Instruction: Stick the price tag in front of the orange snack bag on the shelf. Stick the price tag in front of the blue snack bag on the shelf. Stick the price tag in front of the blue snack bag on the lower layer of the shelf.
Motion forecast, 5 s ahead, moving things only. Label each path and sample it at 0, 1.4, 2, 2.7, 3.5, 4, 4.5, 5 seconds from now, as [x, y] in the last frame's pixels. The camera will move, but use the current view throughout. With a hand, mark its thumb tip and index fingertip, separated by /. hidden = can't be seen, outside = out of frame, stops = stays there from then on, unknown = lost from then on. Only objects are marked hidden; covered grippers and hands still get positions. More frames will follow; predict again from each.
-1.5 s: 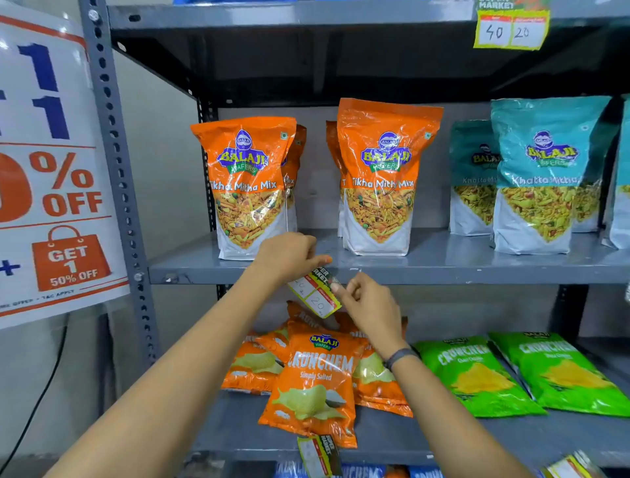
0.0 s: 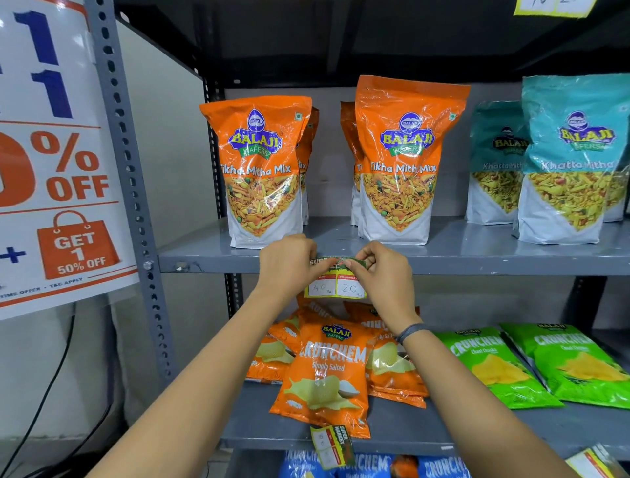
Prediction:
yellow price tag: [597, 464] [597, 464] [597, 464] [597, 464] [597, 464] [605, 472] outside [601, 471]
left hand: [336, 258]/[307, 265] outside outside/[629, 285] outside outside/[612, 367] [598, 444]/[576, 431] [584, 458]/[572, 461] [561, 459]/[561, 466]
right hand: [347, 259]/[359, 262] outside outside outside outside [603, 461]/[599, 468] [613, 465]/[623, 475] [607, 456]/[621, 466]

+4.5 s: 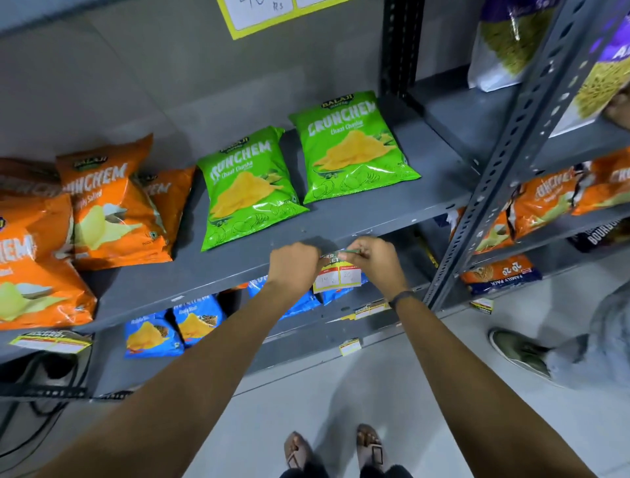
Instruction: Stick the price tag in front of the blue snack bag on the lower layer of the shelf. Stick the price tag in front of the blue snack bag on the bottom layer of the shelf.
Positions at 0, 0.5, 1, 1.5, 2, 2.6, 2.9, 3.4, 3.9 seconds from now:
yellow price tag: [338, 273] [333, 261] [335, 257] [326, 259] [316, 262] stops
yellow price tag: [51, 341] [51, 341] [51, 341] [51, 341] [51, 341] [61, 358] [66, 363] [65, 354] [54, 353]
left hand: [317, 257]/[310, 261] [298, 264]/[302, 268] [325, 244]/[303, 252] [267, 271]/[255, 286] [15, 349]/[5, 340] [49, 332]/[52, 332] [49, 354]/[40, 360] [37, 350]/[38, 353] [50, 337]/[4, 370]
right hand: [341, 254]/[349, 258] [336, 247]/[351, 250] [335, 243]/[350, 243] [303, 261]/[316, 260] [88, 348]/[103, 340] [81, 345]/[78, 362] [74, 347]/[98, 343] [77, 344]/[100, 347] [67, 337]/[92, 336]

